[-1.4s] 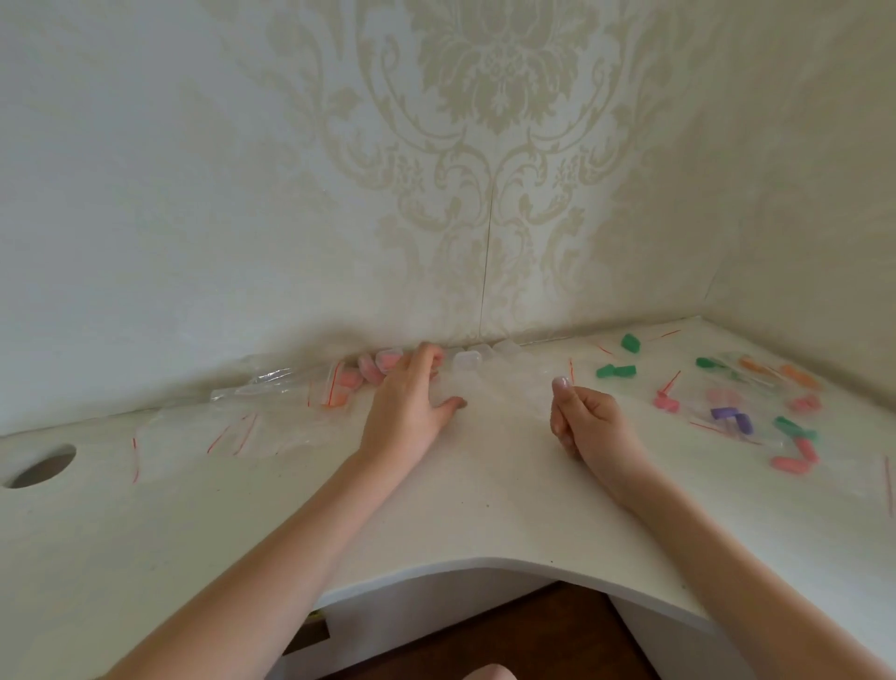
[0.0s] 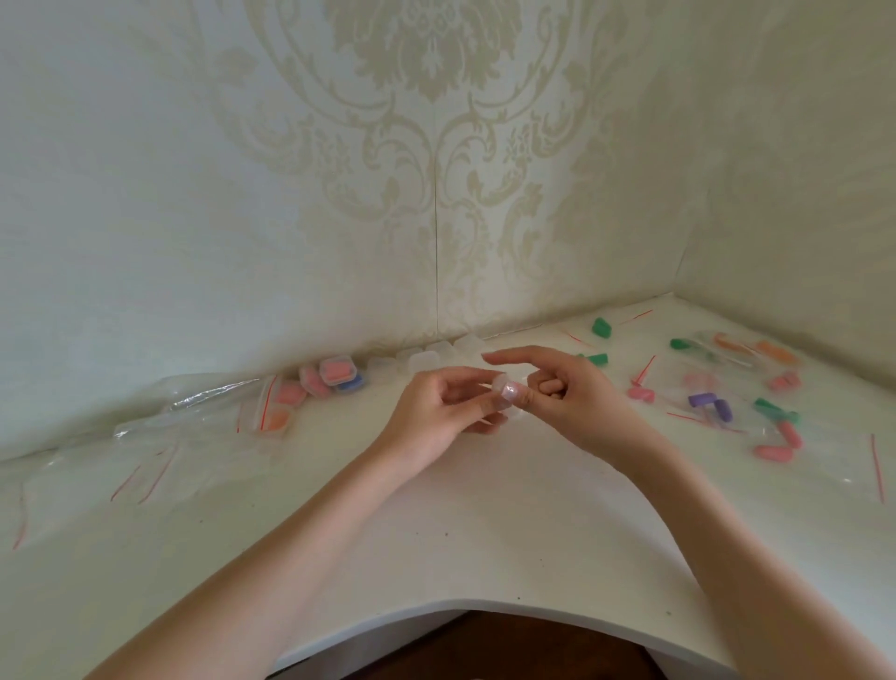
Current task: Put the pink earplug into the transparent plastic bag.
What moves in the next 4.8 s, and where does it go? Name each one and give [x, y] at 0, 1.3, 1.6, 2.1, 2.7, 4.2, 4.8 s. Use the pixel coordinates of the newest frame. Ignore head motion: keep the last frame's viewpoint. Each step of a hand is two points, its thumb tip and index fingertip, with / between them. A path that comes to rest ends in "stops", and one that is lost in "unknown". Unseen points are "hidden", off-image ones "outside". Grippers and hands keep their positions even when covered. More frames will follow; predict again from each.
small clear plastic case: [510, 393] [491, 380] [509, 389] [508, 392] [502, 387] [507, 397] [486, 386]
pair of pale pink earplugs: hidden hidden [535, 353] [519, 371] [506, 373] [508, 394] [486, 386]
left hand: [514, 390]/[513, 382] [480, 370]/[510, 378] [507, 391]/[520, 378] [505, 387]/[489, 366] [504, 392]/[498, 371] [499, 384]/[482, 370] [493, 389]/[470, 368]
right hand: [500, 378]/[487, 352] [512, 366]/[534, 362] [536, 349]/[521, 357] [519, 368]/[520, 362] [515, 367]/[519, 365] [510, 360]/[514, 319] [523, 352]/[500, 368]

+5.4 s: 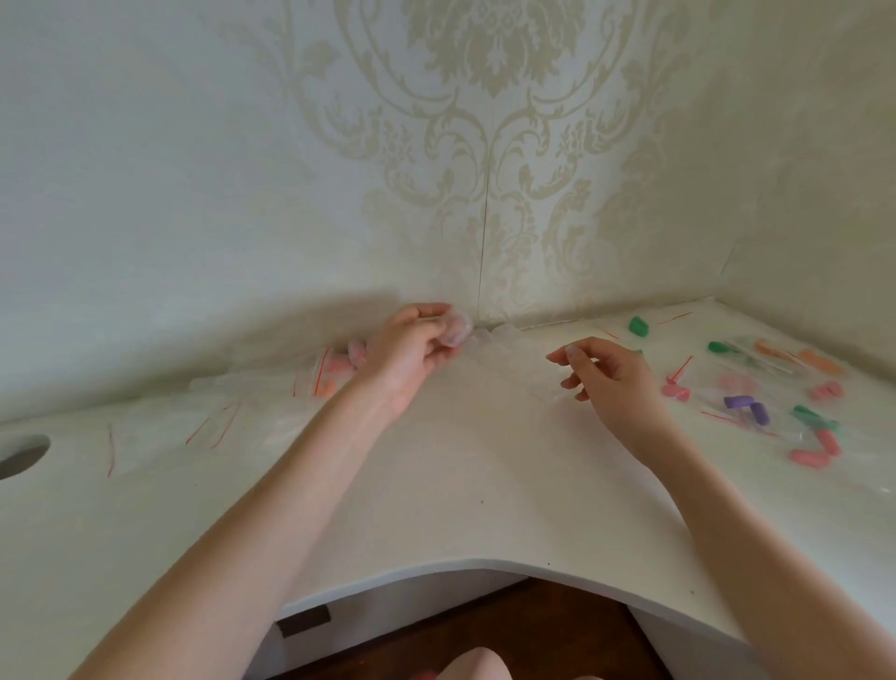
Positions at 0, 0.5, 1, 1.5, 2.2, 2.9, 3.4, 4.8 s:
small clear plastic case: [454, 329] [334, 365] [354, 374] [373, 383] stops
pair of pale pink earplugs: [454, 329] [333, 367] [354, 376] [373, 384] stops
clear zip bag with red seal: [678, 381] [678, 381] [678, 381] [666, 357] [647, 321] [519, 345] [532, 348] [545, 357]
pair of bright pink earplugs: [676, 391] [676, 391] [676, 391] [682, 377] [653, 318] [523, 350] hidden hidden
clear zip bag with red seal: [743, 409] [743, 409] [743, 409] [688, 381] [610, 341] [653, 357] [687, 370] [687, 370]
pair of purple earplugs: [749, 408] [749, 408] [749, 408] [749, 408] [627, 340] [674, 357] [709, 369] [709, 369]
left hand: [444, 328]/[452, 312] [327, 354]/[319, 343] [368, 374]/[370, 377] [483, 342]/[488, 342] [563, 365]/[549, 339] [526, 337]/[525, 339] [548, 349]/[527, 362] [541, 336]/[540, 359]
right hand: [574, 347]/[553, 355] [566, 359]/[547, 369] [575, 368]/[566, 365] [685, 387]/[691, 366] [671, 314]/[661, 313] [670, 337]/[665, 321] [538, 369]/[542, 362] [556, 350]/[545, 347]

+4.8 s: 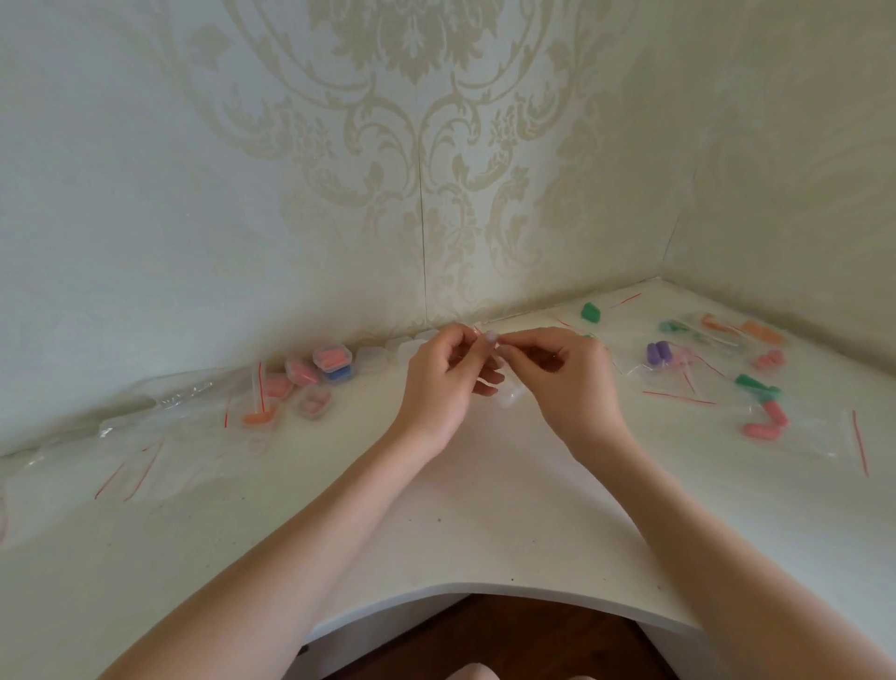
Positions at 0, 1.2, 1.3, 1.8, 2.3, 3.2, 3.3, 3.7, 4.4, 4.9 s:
clear zip bag with red seal: [493, 356] [499, 362] [501, 364] [505, 360] [513, 347] [519, 354] [514, 349] [511, 356] [507, 354] [485, 347]
pair of bright pink earplugs: hidden hidden hidden hidden [478, 347] [498, 349] [498, 352] [489, 350] [495, 355] [490, 358]
left hand: [488, 334]/[489, 358] [496, 344]/[497, 366] [497, 346]/[496, 372] [491, 341]/[476, 373] [531, 359]/[507, 375] [487, 343]/[483, 333] [481, 345]/[474, 335] [478, 344]/[464, 330] [472, 349]/[460, 342] [442, 340]/[432, 341]
right hand: [504, 348]/[492, 345] [511, 346]/[518, 364] [511, 351]/[519, 373] [534, 354]/[522, 356] [518, 367]/[504, 367] [505, 351]/[476, 325] [504, 344]/[477, 340] [490, 355]/[484, 322] [484, 359]/[497, 362] [484, 359]/[486, 364]

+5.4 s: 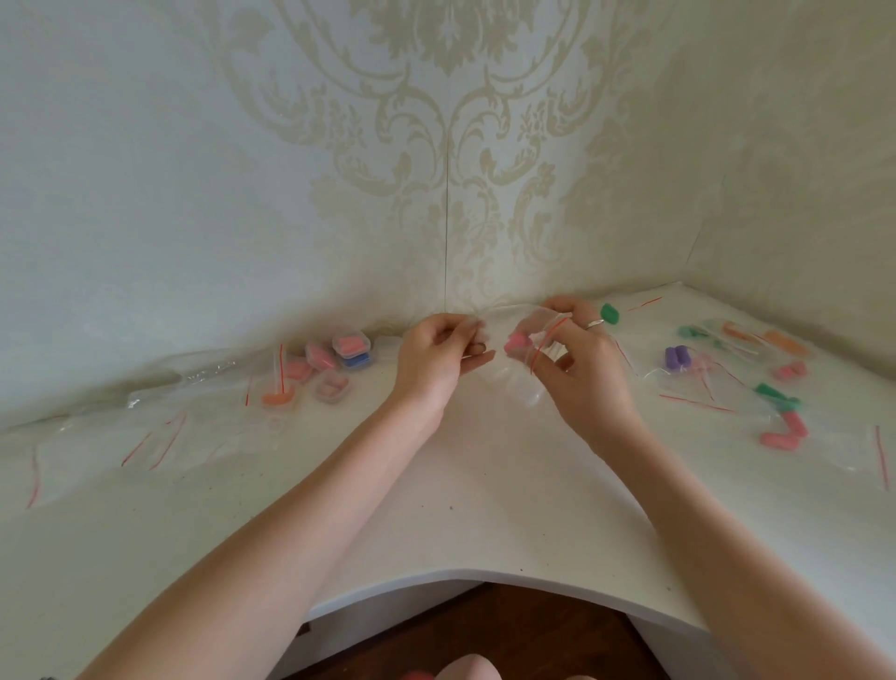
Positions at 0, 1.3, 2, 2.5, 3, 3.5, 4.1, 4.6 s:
clear zip bag with red seal: [512, 332] [226, 352] [247, 345] stops
pair of bright pink earplugs: [518, 344] hidden hidden hidden hidden [553, 355] [541, 353] [534, 355]
small clear plastic case: [431, 343] [431, 343] [436, 351] [488, 365] [506, 354] [510, 347] [499, 352] [499, 354]
left hand: [468, 320]/[483, 328] [248, 338]/[257, 331] [449, 361]/[443, 323] [500, 369]/[495, 349] [501, 375]/[508, 336] [487, 360]/[499, 326] [502, 349]/[519, 344] [495, 347]/[515, 344]
right hand: [511, 346]/[511, 346] [552, 367]/[533, 380] [530, 366]/[497, 368] [496, 364]/[507, 360] [505, 356]/[503, 371] [505, 355]/[509, 335] [497, 365]/[500, 334] [487, 367]/[495, 334]

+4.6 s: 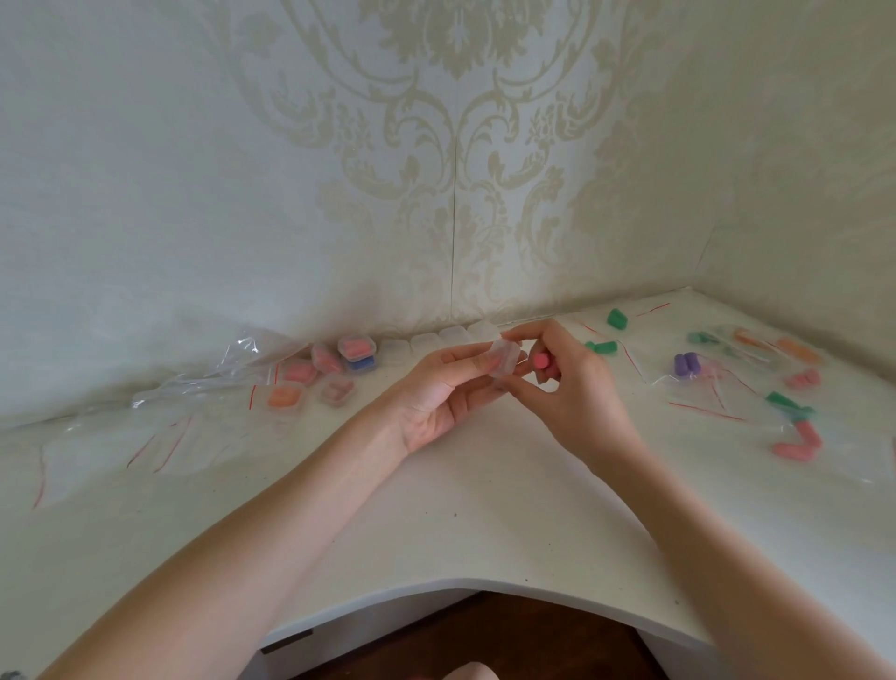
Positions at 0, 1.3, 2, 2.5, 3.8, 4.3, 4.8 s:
pair of bright pink earplugs: [540, 360] [542, 380] [576, 335] [519, 352] [497, 382] [499, 365] [484, 361]
small clear plastic case: [505, 359] [499, 357] [500, 347] [510, 367] [496, 380] [497, 363] [484, 357]
left hand: [501, 352]/[522, 349] [500, 363]/[503, 343] [498, 357]/[477, 340] [514, 360]/[525, 344] [502, 363]/[497, 356] [472, 327]/[491, 348] [493, 359]/[476, 338]
right hand: [492, 372]/[502, 339] [508, 364]/[515, 363] [572, 337]/[566, 321] [514, 363]/[510, 346] [505, 372]/[505, 363] [526, 358]/[518, 315] [572, 357]/[557, 313]

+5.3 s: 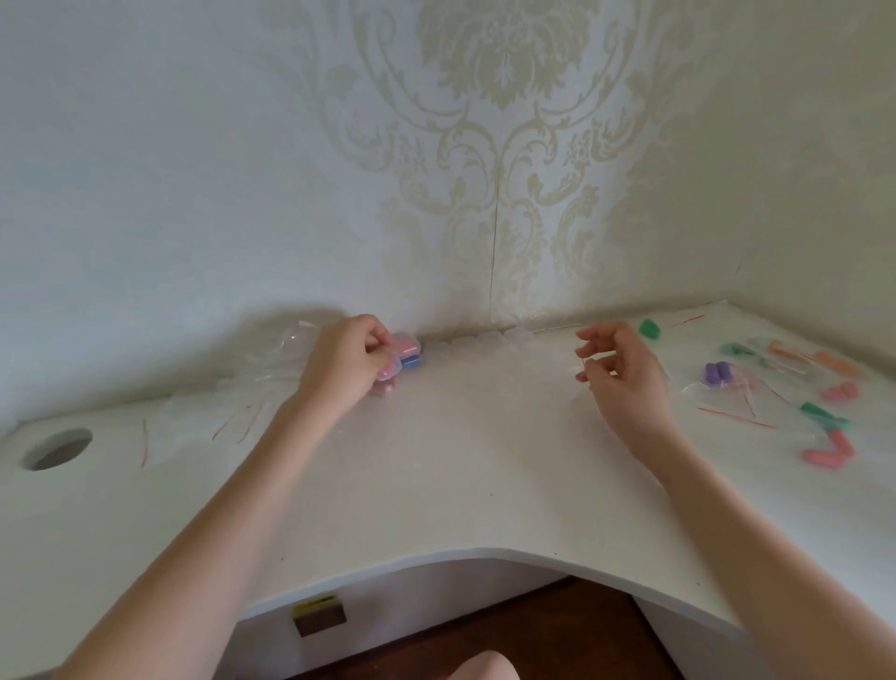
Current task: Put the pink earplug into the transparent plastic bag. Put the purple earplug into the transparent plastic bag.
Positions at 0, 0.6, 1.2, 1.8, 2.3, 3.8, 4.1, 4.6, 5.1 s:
clear zip bag with red seal: [699, 373] [654, 355] [611, 337] [575, 350] [572, 355] [602, 341] [594, 345] [588, 347] [595, 349]
pair of purple earplugs: [718, 373] [662, 358] [609, 344] [572, 344] hidden [576, 342] [573, 343] [565, 345] [574, 351]
left hand: [372, 368]/[387, 356] [577, 390]/[591, 367] [604, 348]/[600, 346] [571, 327]/[571, 342] [561, 345]/[559, 371] [569, 341]/[568, 340] [564, 342]/[558, 343] [550, 334]/[543, 331] [565, 341]/[546, 330]
right hand: [596, 365]/[580, 337] [672, 375]/[660, 343] [625, 331]/[616, 325] [574, 344]/[580, 357] [575, 352]/[578, 374] [593, 347]/[577, 318] [591, 364]/[568, 325] [575, 357]/[567, 319] [583, 344]/[567, 344]

